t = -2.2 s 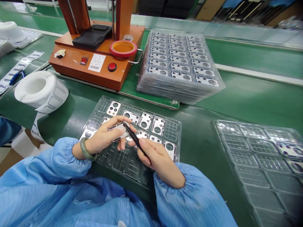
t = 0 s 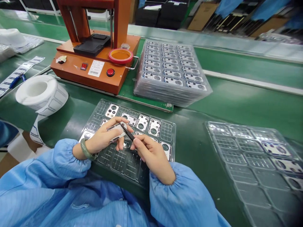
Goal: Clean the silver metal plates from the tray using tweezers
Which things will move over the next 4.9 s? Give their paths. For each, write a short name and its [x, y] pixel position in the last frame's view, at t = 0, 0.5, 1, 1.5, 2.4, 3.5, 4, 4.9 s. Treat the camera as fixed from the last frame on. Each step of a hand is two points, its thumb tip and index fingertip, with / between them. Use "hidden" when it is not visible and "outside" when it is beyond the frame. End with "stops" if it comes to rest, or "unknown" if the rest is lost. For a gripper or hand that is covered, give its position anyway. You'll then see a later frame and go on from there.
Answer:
black tweezers: [132, 137] [133, 139] [132, 141] [131, 140] [131, 140] [132, 146] [130, 142] [129, 143]
right hand: [134, 138]/[130, 143] [129, 141]/[130, 139] [134, 136]/[127, 148] [131, 141]/[129, 152] [130, 143]/[131, 145] [131, 138]/[126, 147] [130, 141]/[129, 149] [128, 142]/[129, 157]

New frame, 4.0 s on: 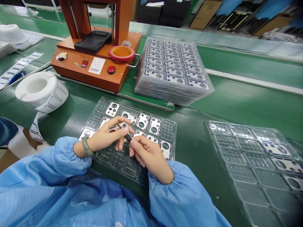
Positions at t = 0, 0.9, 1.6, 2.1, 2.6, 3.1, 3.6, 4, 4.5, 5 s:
black tweezers: [130, 140] [129, 141] [130, 137] [131, 141] [128, 140] [135, 133] [137, 140] [136, 143] stops
left hand: [129, 129]/[130, 124] [130, 129]/[131, 125] [129, 128]/[130, 122] [129, 127]/[129, 122] [130, 128]/[130, 123] [129, 129]/[130, 121] [130, 132]/[132, 124] [130, 133]/[131, 127] [130, 133]/[131, 130] [132, 136]/[132, 131]
right hand: [130, 139]/[129, 147] [128, 140]/[129, 155] [132, 138]/[129, 148] [127, 142]/[125, 145] [128, 141]/[131, 158] [134, 138]/[131, 138] [132, 140]/[129, 134] [131, 142]/[127, 134] [131, 143]/[126, 136] [131, 143]/[129, 140]

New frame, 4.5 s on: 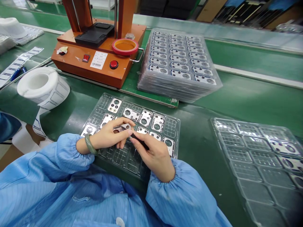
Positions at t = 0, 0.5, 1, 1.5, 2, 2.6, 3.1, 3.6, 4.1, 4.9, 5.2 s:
right hand: [134, 139]/[129, 133] [134, 140]/[132, 137] [135, 138]/[134, 144] [136, 137]/[133, 145] [136, 136]/[133, 145] [132, 141]/[135, 140] [135, 140]/[131, 145] [131, 143]/[132, 138] [136, 140]/[133, 138] [135, 138]/[133, 135] [137, 139]/[136, 141]

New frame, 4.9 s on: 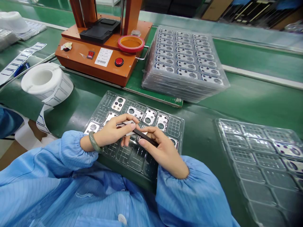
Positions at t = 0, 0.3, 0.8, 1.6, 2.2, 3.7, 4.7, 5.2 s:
black tweezers: [144, 137] [141, 136] [140, 138] [138, 138] [135, 137] [136, 136] [131, 137] [133, 138]
right hand: [139, 137]/[137, 134] [142, 138]/[140, 139] [137, 141]/[138, 137] [134, 140]/[135, 138] [137, 134]/[130, 146] [136, 136]/[134, 144] [134, 138]/[130, 140] [134, 140]/[133, 146]

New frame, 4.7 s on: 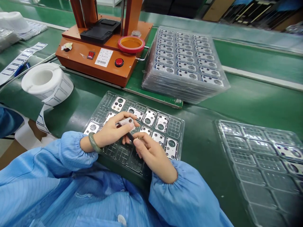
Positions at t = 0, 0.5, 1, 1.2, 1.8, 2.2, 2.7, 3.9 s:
silver metal plate with holes: [125, 123] [126, 124] [126, 124] [127, 125] [127, 125] [127, 130] stops
black tweezers: [131, 137] [132, 138] [136, 139] [133, 139] [134, 141] [130, 142] [129, 139] [137, 134]
left hand: [136, 124]/[135, 118] [138, 125]/[137, 121] [138, 125]/[136, 120] [139, 126]/[137, 122] [139, 126]/[137, 122] [139, 131]/[139, 126] [139, 130]/[137, 124] [131, 127]/[135, 120]
right hand: [134, 138]/[130, 141] [134, 141]/[133, 147] [132, 141]/[133, 140] [134, 140]/[133, 149] [128, 145]/[129, 142] [132, 145]/[127, 153] [128, 144]/[128, 143] [133, 141]/[132, 144]

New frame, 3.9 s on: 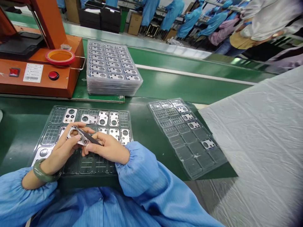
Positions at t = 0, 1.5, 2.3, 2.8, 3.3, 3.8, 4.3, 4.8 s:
left hand: [81, 133]/[85, 125] [82, 133]/[87, 134] [79, 127]/[83, 130] [78, 129]/[84, 130] [80, 129]/[87, 131] [80, 125]/[87, 129] [82, 129]/[89, 132] [81, 129]/[89, 132]
right hand: [84, 145]/[87, 148] [90, 141]/[89, 162] [90, 140]/[93, 143] [88, 140]/[92, 146] [93, 133]/[94, 148] [93, 137]/[98, 136] [94, 131]/[97, 145] [92, 136]/[99, 145]

